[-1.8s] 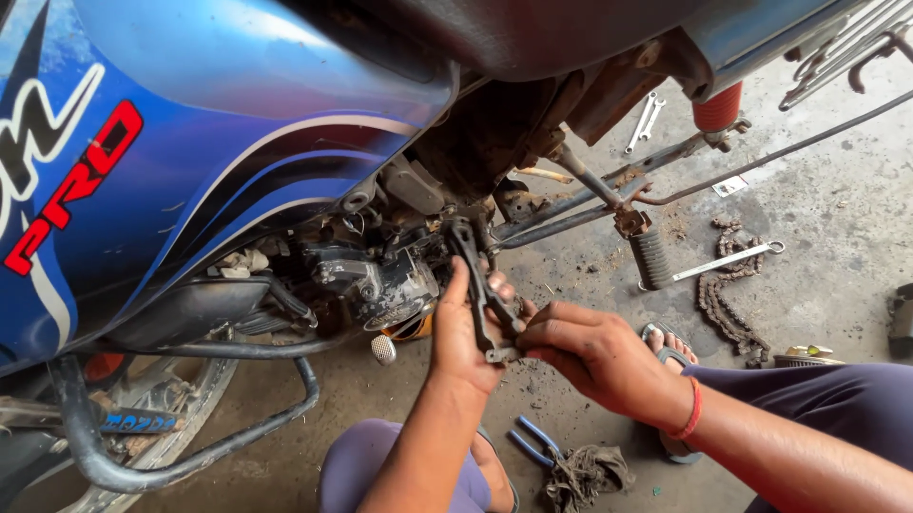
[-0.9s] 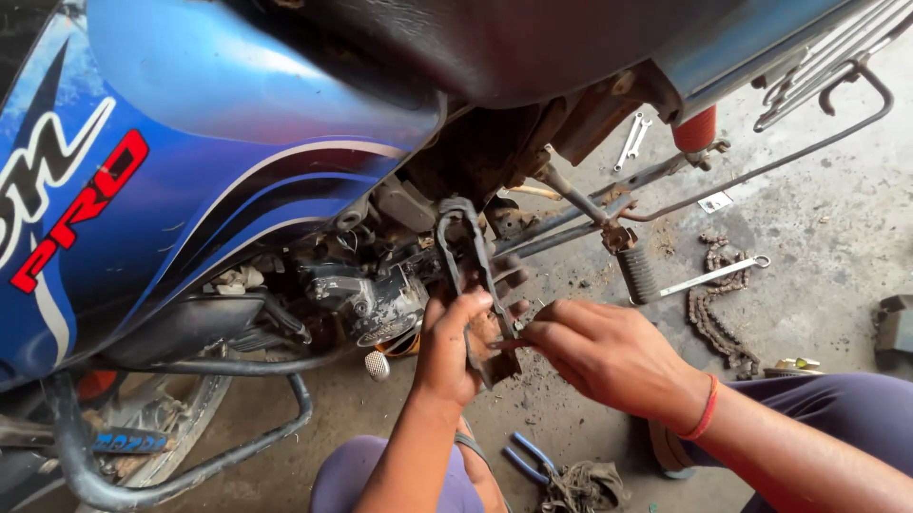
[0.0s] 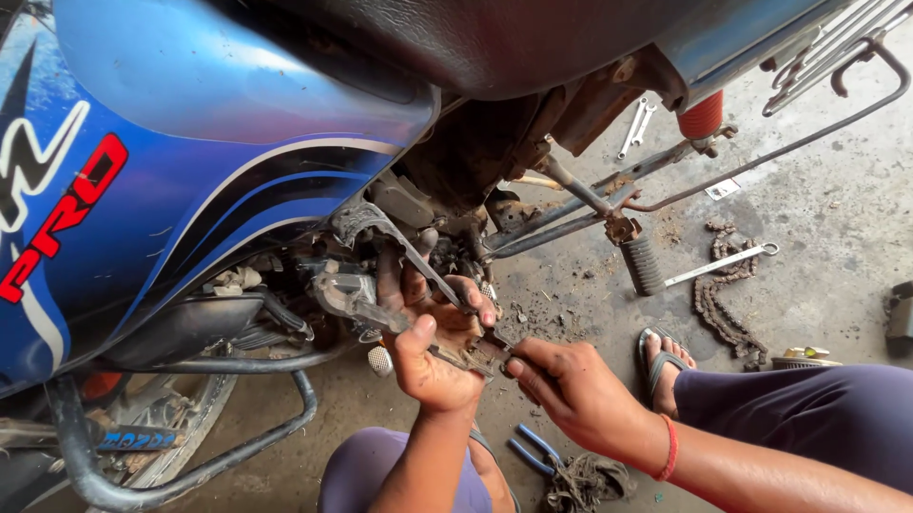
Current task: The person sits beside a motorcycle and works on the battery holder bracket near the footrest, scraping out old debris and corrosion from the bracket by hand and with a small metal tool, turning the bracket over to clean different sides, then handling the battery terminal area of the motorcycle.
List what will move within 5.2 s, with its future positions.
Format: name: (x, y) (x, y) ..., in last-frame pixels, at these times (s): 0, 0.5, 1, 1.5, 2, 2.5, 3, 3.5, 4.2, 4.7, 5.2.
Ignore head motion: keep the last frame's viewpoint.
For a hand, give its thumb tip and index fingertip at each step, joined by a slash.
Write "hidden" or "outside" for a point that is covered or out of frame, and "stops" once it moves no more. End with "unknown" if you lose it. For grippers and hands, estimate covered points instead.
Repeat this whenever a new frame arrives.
dark U-shaped bracket: (409, 289) (401, 295) (399, 322) (395, 321) (392, 326) (413, 349) (487, 288) (508, 307) (491, 315) (497, 312) (500, 307)
small thin metal scraper: (498, 341) (491, 338) (491, 346) (481, 362) (483, 362) (527, 345) (575, 359) hidden hidden hidden (539, 344)
left hand: (427, 324)/(392, 240) (417, 326)/(380, 238) (418, 338)/(383, 252) (401, 328)/(382, 246) (397, 334)/(381, 245) (427, 321)/(406, 246) (453, 261)/(502, 258) (495, 273)/(532, 248) (473, 272)/(504, 264) (476, 273)/(507, 283) (480, 264)/(513, 279)
right hand: (511, 367)/(527, 379) (509, 370)/(519, 367) (505, 377)/(517, 375) (500, 372)/(515, 398) (501, 376)/(520, 396) (539, 371)/(546, 351) (613, 365)/(610, 352) (542, 343)/(551, 333) (542, 368)/(547, 360) (542, 341)/(538, 326) (551, 373)/(543, 359)

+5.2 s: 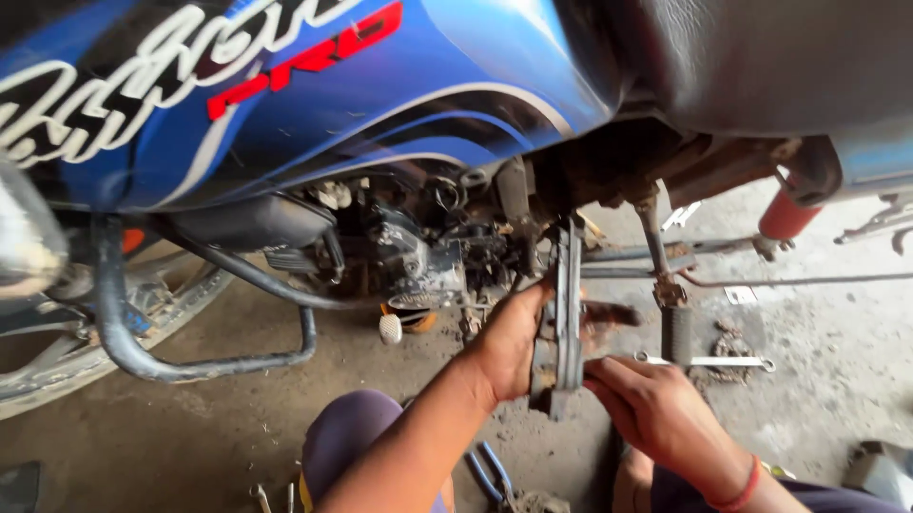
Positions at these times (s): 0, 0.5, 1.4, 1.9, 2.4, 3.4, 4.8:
dark U-shaped bracket: (561, 316) (563, 313) (580, 351) (560, 338) (553, 325) (572, 337) (581, 335)
small thin metal scraper: (588, 362) (597, 353) (616, 336) (599, 326) (586, 348) hidden hidden
left hand: (557, 271)/(584, 296) (558, 273)/(609, 317) (583, 303)/(603, 320) (566, 301)/(597, 307) (559, 282)/(575, 301) (549, 275)/(598, 309) (558, 277)/(598, 284)
right hand: (591, 391)/(588, 376) (589, 385)/(591, 380) (630, 351)/(625, 336) (614, 354)/(615, 351) (605, 374)/(607, 360) (605, 376)/(590, 349) (620, 378)/(607, 356)

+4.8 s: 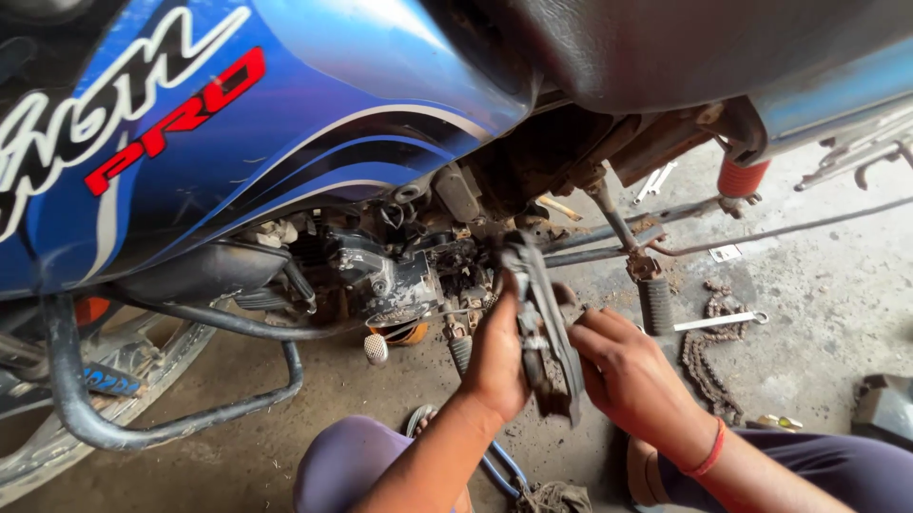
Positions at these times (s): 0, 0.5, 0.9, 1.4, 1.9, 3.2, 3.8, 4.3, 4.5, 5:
dark U-shaped bracket: (539, 328) (544, 287) (532, 305) (531, 289) (535, 291) (536, 296) (543, 311) (540, 325) (535, 316) (523, 293)
small thin metal scraper: hidden hidden hidden (518, 330) (519, 322) (536, 319) (551, 297) (568, 298) (556, 312) (556, 311)
left hand: (508, 274)/(550, 274) (518, 273)/(529, 254) (466, 267)/(508, 256) (472, 283)/(513, 268) (482, 284)/(521, 270) (503, 292)/(534, 258) (505, 299)/(530, 276) (525, 293)/(540, 281) (518, 287)/(533, 264) (520, 301)/(519, 264)
right hand: (586, 363)/(570, 343) (578, 347)/(560, 309) (570, 360)/(546, 320) (563, 369)/(533, 333) (566, 371)/(536, 332) (573, 370)/(546, 323) (592, 346)/(567, 301) (605, 334)/(585, 298) (600, 349)/(571, 316) (593, 348)/(569, 315)

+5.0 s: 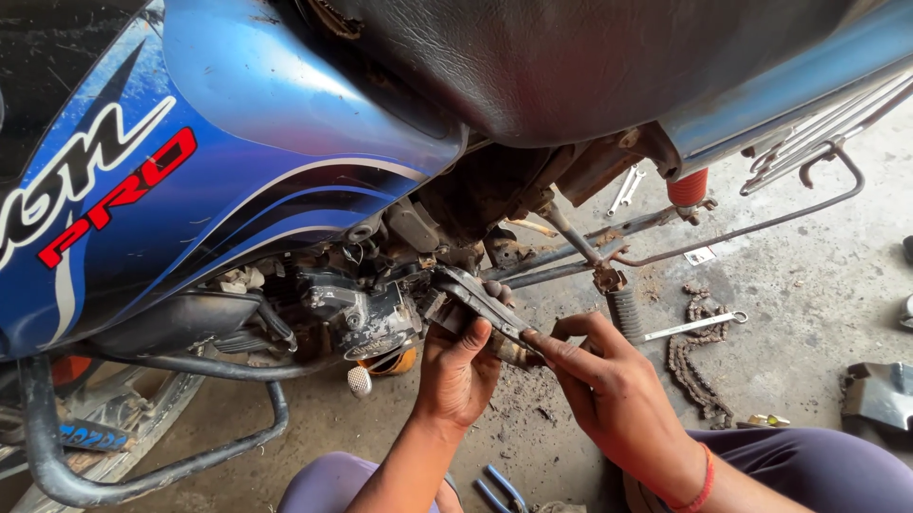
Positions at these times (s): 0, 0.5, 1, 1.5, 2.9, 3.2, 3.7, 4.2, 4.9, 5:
dark U-shaped bracket: (485, 315) (495, 320) (519, 334) (492, 325) (520, 338) (505, 345) (500, 365) (487, 369) (479, 372) (480, 371)
small thin metal scraper: (515, 331) (505, 319) (506, 308) (512, 329) (517, 309) (529, 317) (520, 362) (516, 375) (540, 322) (537, 331)
left hand: (480, 324)/(480, 285) (499, 334)/(494, 297) (541, 361)/(535, 328) (491, 330)/(486, 293) (517, 338)/(520, 306) (491, 316)/(513, 308) (508, 335)/(515, 332) (499, 332)/(502, 323) (497, 331)/(498, 337) (498, 330)/(498, 333)
right hand: (554, 364)/(527, 334) (552, 361)/(521, 331) (548, 348)/(526, 312) (556, 364)/(528, 334) (555, 349)/(531, 319) (567, 348)/(543, 317) (559, 373)/(538, 359) (542, 392)/(544, 382) (570, 350)/(562, 332) (568, 358)/(561, 347)

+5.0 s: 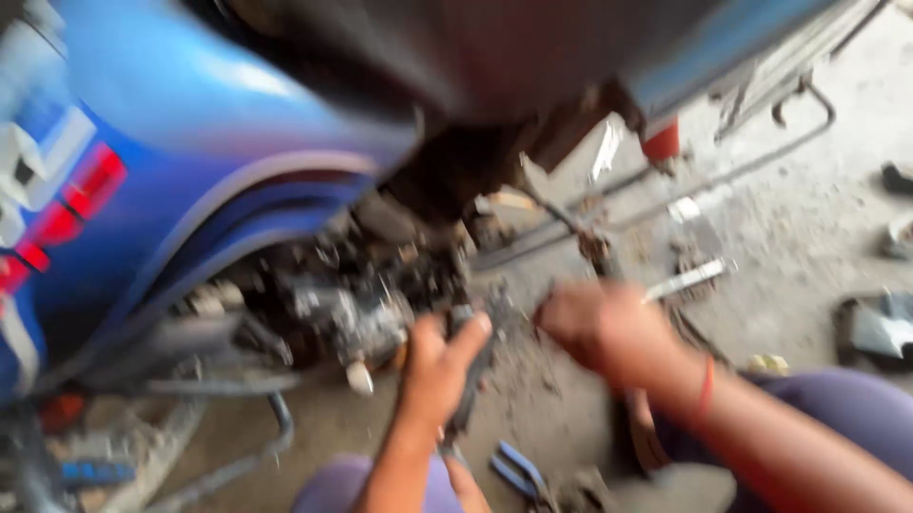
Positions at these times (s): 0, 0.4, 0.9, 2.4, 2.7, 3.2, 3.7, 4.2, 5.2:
dark U-shaped bracket: (471, 363) (478, 365) (480, 367) (478, 364) (483, 367) (459, 346) (441, 324) (436, 300) (453, 298)
small thin metal scraper: (524, 316) (512, 356) (490, 390) (547, 271) (511, 304) (493, 327) (478, 347) (489, 339) (491, 350)
left hand: (483, 319)/(485, 322) (490, 320)/(493, 315) (491, 323)/(492, 318) (480, 331)/(485, 309) (483, 324)/(489, 306) (422, 283)/(444, 287) (395, 284)/(415, 267) (438, 294)/(442, 286) (458, 291)/(462, 289)
right hand: (558, 340)/(550, 330) (553, 368)/(541, 359) (531, 400)/(507, 393) (562, 290)/(547, 276) (540, 318)/(540, 309) (556, 283)/(566, 279) (498, 358)/(508, 364) (511, 350)/(514, 343) (513, 364)/(509, 349)

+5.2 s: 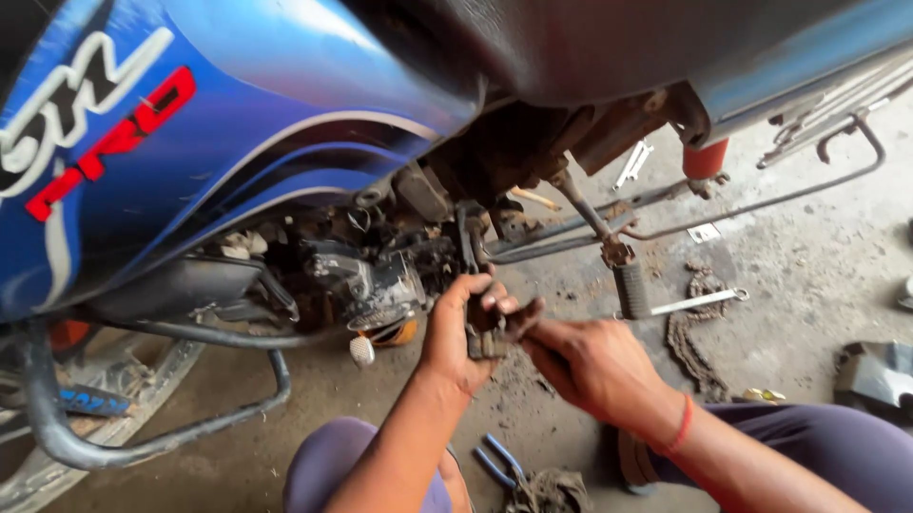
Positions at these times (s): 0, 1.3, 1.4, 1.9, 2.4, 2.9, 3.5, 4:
left hand: (484, 275)/(488, 274) (497, 281)/(491, 287) (492, 281)/(491, 293) (486, 280)/(485, 297) (473, 274)/(503, 261) (479, 267)/(524, 273) (480, 267)/(518, 266) (482, 267)/(526, 267)
right hand: (531, 354)/(529, 339) (527, 357)/(533, 341) (525, 366)/(522, 343) (521, 361)/(525, 349) (552, 345)/(548, 330) (528, 363)/(539, 343) (523, 372)/(532, 357) (519, 360)/(526, 340)

